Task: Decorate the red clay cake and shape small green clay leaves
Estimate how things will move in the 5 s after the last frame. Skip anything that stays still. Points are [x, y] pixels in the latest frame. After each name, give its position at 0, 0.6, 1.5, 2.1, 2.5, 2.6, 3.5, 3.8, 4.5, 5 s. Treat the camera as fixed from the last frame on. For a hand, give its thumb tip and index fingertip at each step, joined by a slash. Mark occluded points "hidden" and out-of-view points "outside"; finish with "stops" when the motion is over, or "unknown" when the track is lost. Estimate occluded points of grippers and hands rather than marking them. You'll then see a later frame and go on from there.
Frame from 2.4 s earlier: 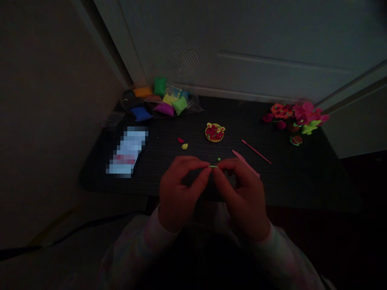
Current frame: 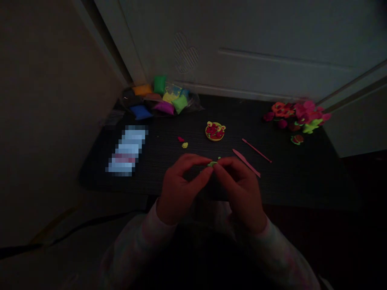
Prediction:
green clay leaf: [213, 164] [213, 171] [199, 156] stops
green clay leaf: [220, 158] [220, 158] [220, 158] [225, 166] [228, 171] [226, 173] [209, 196] hidden hidden hidden
left hand: [210, 170]/[211, 164] [216, 179]/[218, 167] [200, 154]/[200, 153] [186, 154]/[187, 153] [184, 157]/[187, 155] [183, 157]/[186, 156] [190, 149]/[227, 142] [197, 152]/[224, 138] [202, 157]/[220, 141] [207, 162]/[222, 148]
right hand: [215, 168]/[214, 169] [214, 172]/[214, 174] [233, 164]/[229, 162] [226, 163]/[219, 158] [222, 171]/[225, 172] [225, 171]/[222, 168] [294, 202]/[269, 152] [319, 222]/[272, 135] unknown

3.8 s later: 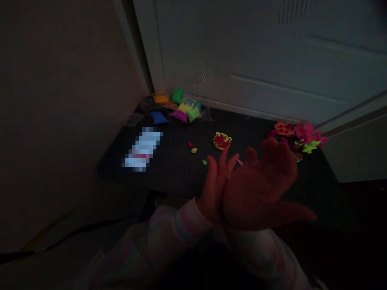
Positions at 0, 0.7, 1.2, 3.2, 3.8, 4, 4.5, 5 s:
green clay leaf: hidden hidden hidden hidden [215, 185] [219, 184] [227, 181] [227, 181]
left hand: [210, 156]/[232, 146] [213, 160]/[228, 149] [216, 166]/[229, 156] [206, 157]/[233, 154] [205, 158]/[234, 159] [194, 157]/[222, 156] [157, 152]/[184, 152] [158, 152]/[180, 153]
right hand: [306, 208]/[274, 145] [336, 239]/[318, 160] [358, 228]/[345, 162] [234, 182]/[234, 141] [218, 191]/[215, 185] [224, 187]/[222, 184] [233, 179]/[231, 176] [225, 153]/[223, 151]

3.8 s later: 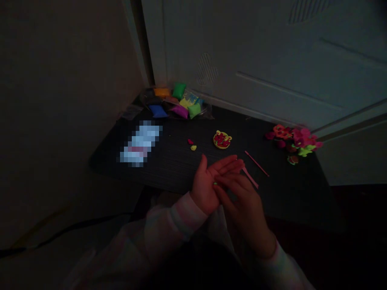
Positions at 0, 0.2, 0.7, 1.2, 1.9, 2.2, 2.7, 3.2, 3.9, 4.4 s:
green clay leaf: [215, 184] [219, 182] [225, 180] [225, 180] [225, 180] [225, 180] [225, 180] [225, 180] [225, 182] [228, 185]
left hand: [206, 156]/[236, 158] [195, 153]/[224, 154] [157, 146]/[185, 148] [158, 147]/[181, 149] [157, 147]/[180, 150] [157, 147]/[180, 150] [157, 147]/[180, 149] [174, 150]/[181, 150] [175, 151]/[184, 151] [178, 150]/[184, 151]
right hand: [218, 189]/[215, 183] [224, 185]/[222, 183] [232, 178]/[230, 175] [226, 152]/[223, 149] [220, 153]/[218, 148] [234, 150]/[231, 144] [218, 155]/[217, 149] [239, 170]/[233, 162] [229, 197]/[225, 182] [233, 200]/[229, 187]

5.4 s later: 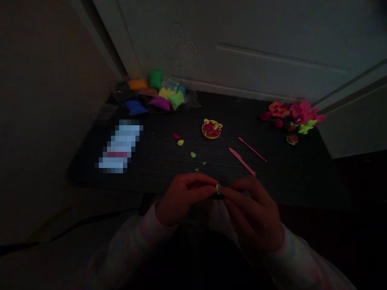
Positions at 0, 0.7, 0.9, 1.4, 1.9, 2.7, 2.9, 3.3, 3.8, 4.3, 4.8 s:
green clay leaf: [218, 189] [220, 187] [220, 188] [218, 187] [218, 184] [216, 182] [218, 184] [216, 184] [214, 182] [200, 155] [199, 157]
left hand: [215, 190]/[217, 184] [219, 188]/[217, 182] [217, 189]/[218, 184] [217, 187]/[214, 183] [215, 183]/[214, 182] [214, 180]/[212, 179] [215, 184]/[214, 182] [214, 183]/[213, 183] [212, 181]/[212, 181] [190, 163]/[192, 159] [192, 160]/[194, 159]
right hand: [229, 204]/[218, 189] [229, 194]/[224, 190] [223, 189]/[221, 192] [223, 188]/[221, 192] [223, 185]/[221, 189] [222, 189]/[218, 178] [223, 185]/[214, 182] [219, 185]/[213, 183] [217, 185]/[212, 182] [203, 156]/[203, 159] [201, 157]/[202, 162]

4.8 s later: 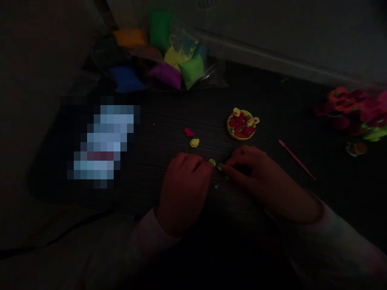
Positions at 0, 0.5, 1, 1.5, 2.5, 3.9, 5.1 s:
green clay leaf: [212, 162] [212, 162] [213, 162] [212, 162] [214, 165] hidden [215, 170]
tiny green clay bit: [228, 177] [228, 177] [228, 177] [228, 177] hidden hidden [292, 228]
left hand: [211, 171]/[212, 168] [214, 171]/[212, 169] [212, 172]/[213, 169] [210, 172]/[213, 167] [208, 167]/[210, 159] [214, 172]/[216, 166] [196, 200]/[206, 193]
right hand: [224, 168]/[223, 174] [222, 167]/[223, 175] [222, 167]/[224, 175] [235, 164]/[233, 166] [226, 173]/[223, 160] [224, 169]/[219, 161] [276, 221]/[278, 222]

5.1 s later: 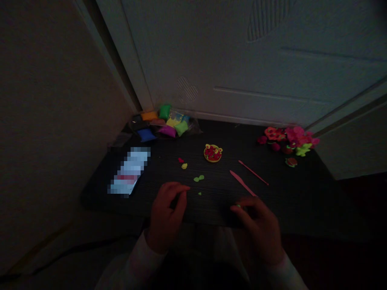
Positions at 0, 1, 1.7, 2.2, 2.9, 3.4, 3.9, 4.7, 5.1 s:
tiny green clay bit: [238, 206] [221, 226] [216, 211] hidden hidden hidden hidden hidden hidden
left hand: [183, 192]/[189, 189] [201, 200]/[213, 201] [217, 214]/[223, 218] [214, 213]/[213, 207] [215, 176]/[217, 175] [220, 172]/[219, 174] [214, 163]/[215, 161] [215, 153]/[214, 148] [213, 152]/[214, 148]
right hand: [232, 205]/[235, 208] [214, 228]/[217, 230] [219, 221]/[213, 212] [222, 227]/[215, 215] [243, 157]/[237, 153] [218, 151]/[213, 149] [217, 150]/[214, 151] [217, 145]/[215, 147] [216, 148]/[212, 147]

